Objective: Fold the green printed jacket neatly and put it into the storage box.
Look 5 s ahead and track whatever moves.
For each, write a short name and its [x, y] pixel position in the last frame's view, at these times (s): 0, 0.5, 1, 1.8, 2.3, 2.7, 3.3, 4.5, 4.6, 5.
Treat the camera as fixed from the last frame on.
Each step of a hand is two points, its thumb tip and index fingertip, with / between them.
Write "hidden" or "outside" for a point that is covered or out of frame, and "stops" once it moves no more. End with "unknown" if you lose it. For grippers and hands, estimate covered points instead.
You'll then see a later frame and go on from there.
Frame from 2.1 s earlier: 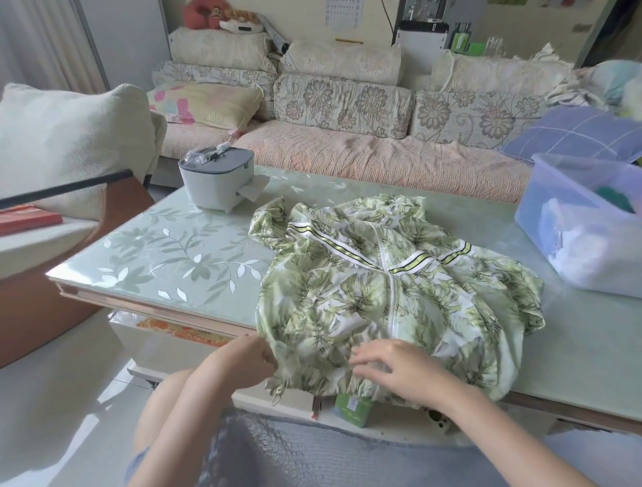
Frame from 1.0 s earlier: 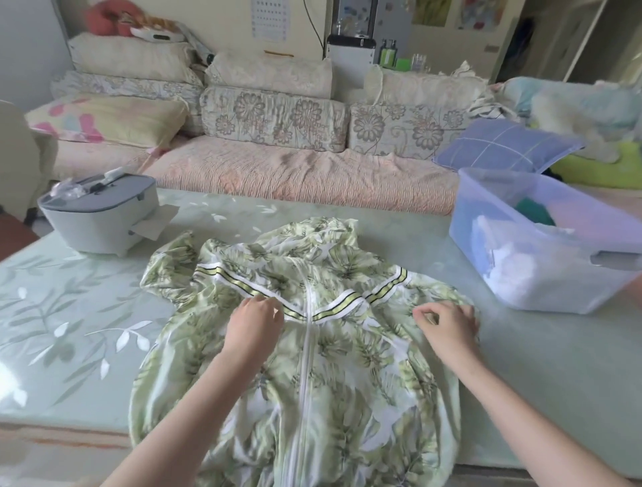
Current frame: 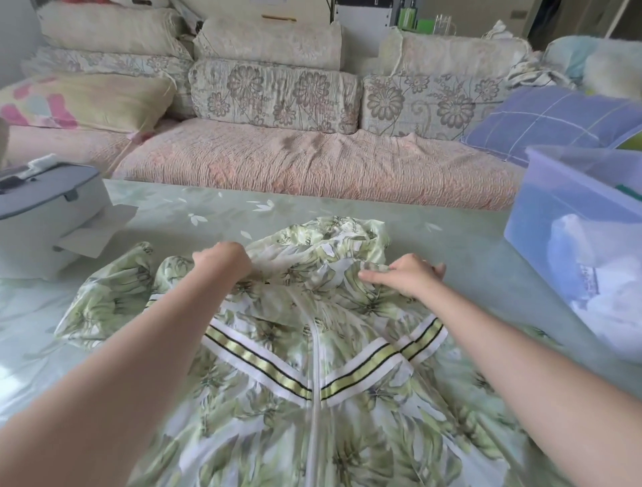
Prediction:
green leaf-print jacket: [315, 417] [315, 395] [320, 410] [330, 415] [318, 405] [328, 409] [328, 409] [331, 421] [332, 421] [336, 413]
left hand: [251, 268]/[229, 265] [285, 195]/[284, 178] [259, 252]/[238, 262] [258, 242]/[239, 218] [304, 289]/[285, 257] [309, 294]/[294, 264] [301, 310]/[287, 275] [203, 308]/[211, 280] [225, 322]/[222, 284] [200, 315]/[191, 296]
right hand: [356, 264]/[392, 287] [413, 221]/[412, 227] [418, 270]/[434, 285] [432, 278]/[438, 268] [361, 319]/[370, 282] [381, 308]/[399, 277] [374, 323]/[385, 288] [364, 416]/[352, 351] [320, 416]/[313, 353] [295, 386]/[303, 345]

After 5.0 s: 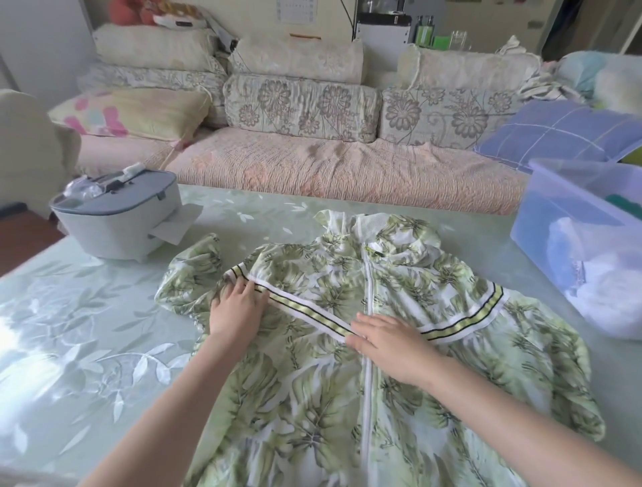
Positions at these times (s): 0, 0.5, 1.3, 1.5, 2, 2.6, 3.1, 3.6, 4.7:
green leaf-print jacket: [368, 369] [374, 366] [367, 350] [351, 346] [358, 352] [334, 357] [336, 354] [342, 360] [350, 346]
left hand: [263, 289]/[252, 276] [223, 285]/[231, 270] [134, 290]/[142, 282] [114, 270]/[168, 285] outside/[22, 283] outside outside [111, 338]/[81, 331] [170, 331]/[151, 305]
right hand: [343, 336]/[345, 313] [271, 310]/[275, 300] [188, 276]/[174, 271] [174, 226]/[153, 236] [179, 272]/[190, 251] [145, 325]/[150, 287] [146, 342]/[151, 309] [178, 339]/[192, 310] [189, 310]/[189, 292]

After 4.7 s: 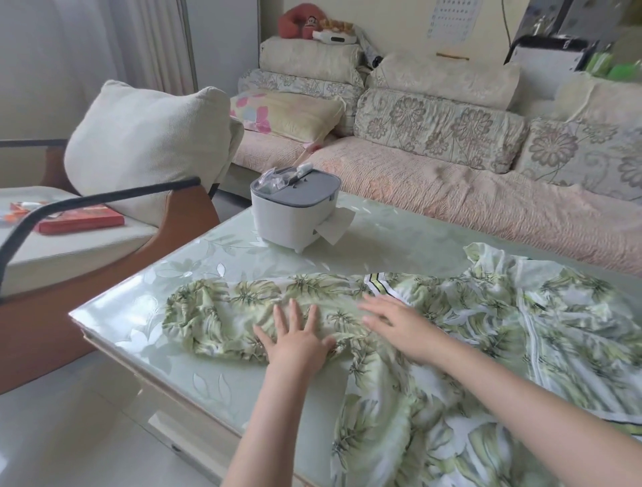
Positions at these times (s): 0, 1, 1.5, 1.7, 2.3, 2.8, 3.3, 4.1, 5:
green leaf-print jacket: [532, 412] [527, 427] [533, 421] [531, 432] [510, 438] [503, 438] [498, 435] [490, 424] [531, 397]
left hand: [333, 330]/[314, 298] [448, 362]/[424, 318] [446, 313]/[417, 281] [435, 297]/[421, 272] [431, 294]/[415, 270] [400, 283]/[411, 264] [385, 274]/[389, 270] [436, 297]/[428, 272] outside
right hand: [360, 316]/[354, 296] [405, 267]/[408, 266] [461, 262]/[458, 245] [465, 300]/[464, 279] [476, 299]/[477, 280] [482, 273]/[472, 265] [471, 279]/[462, 277] [468, 290]/[470, 270] outside

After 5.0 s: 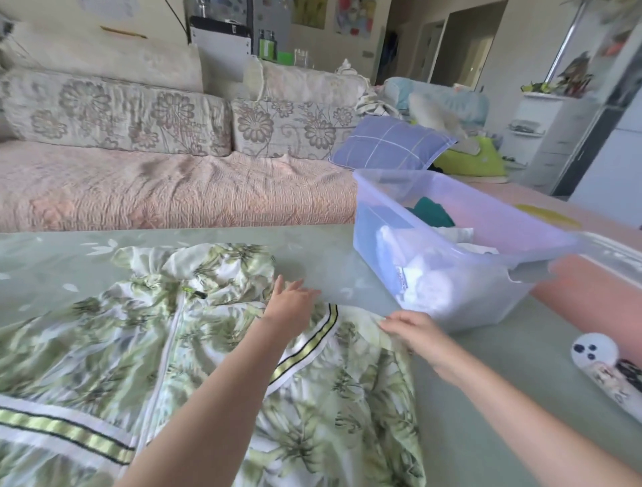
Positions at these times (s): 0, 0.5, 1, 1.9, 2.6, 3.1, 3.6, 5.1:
green leaf-print jacket: [150, 437] [148, 413] [167, 454] outside outside outside stops
left hand: [295, 301]/[319, 280] [274, 282]/[275, 276] [362, 345]/[369, 327] outside/[491, 443] outside/[541, 476] outside outside outside
right hand: [377, 325]/[382, 334] [406, 367]/[407, 366] [447, 377]/[481, 397] [485, 345]/[534, 362] [537, 405]/[526, 373] [387, 480]/[354, 401] outside outside

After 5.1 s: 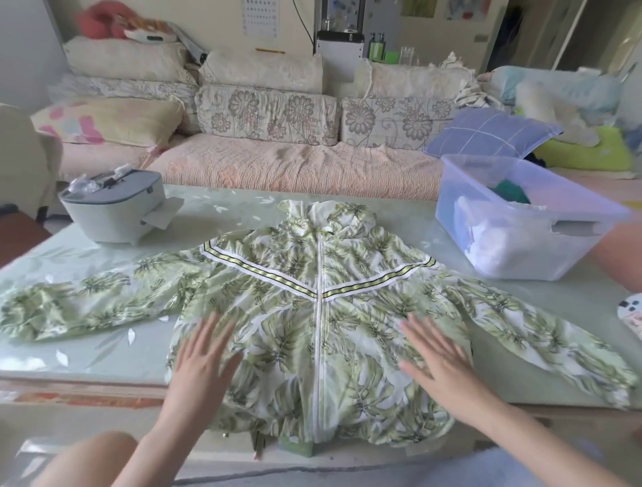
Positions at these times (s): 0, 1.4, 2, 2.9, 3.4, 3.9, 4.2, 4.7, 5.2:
green leaf-print jacket: [319, 323] [325, 305] [320, 310] [318, 315] [318, 316] [318, 312] [319, 317] [321, 320] [314, 317]
left hand: [243, 352]/[235, 315] [332, 248]/[326, 232] [280, 234]/[276, 243] [308, 247]/[299, 260] [300, 247]/[297, 260] [316, 241]/[311, 221] [316, 253]/[305, 233] [315, 238]/[309, 225] [321, 263]/[323, 251]
right hand: [399, 358]/[402, 315] [324, 203]/[330, 203] [361, 237]/[359, 238] [348, 245]/[355, 264] [352, 259]/[352, 269] [333, 235]/[346, 210] [331, 266]/[343, 243] [334, 244]/[347, 231] [318, 267]/[317, 246]

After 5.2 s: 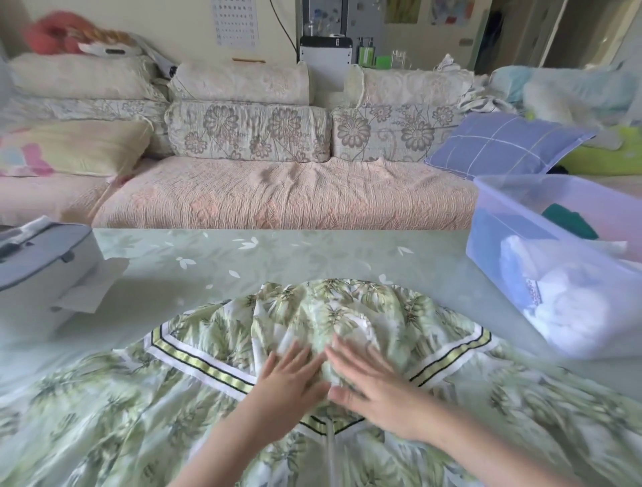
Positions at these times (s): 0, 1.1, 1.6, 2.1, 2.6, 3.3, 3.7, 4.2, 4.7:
green leaf-print jacket: [331, 450] [331, 450] [318, 474] outside [340, 481] [330, 446] [330, 451] [331, 455] [335, 466]
left hand: [333, 391]/[331, 340] [545, 483]/[538, 424] outside outside [422, 295]/[412, 305] [289, 317]/[279, 332] [297, 318]/[276, 292] [336, 368]/[320, 321] [190, 396]/[197, 373]
right hand: [328, 391]/[323, 341] outside/[617, 435] outside outside [487, 326]/[474, 309] [414, 298]/[454, 304] [431, 290]/[435, 272] [391, 368]/[392, 326] [251, 385]/[260, 340]

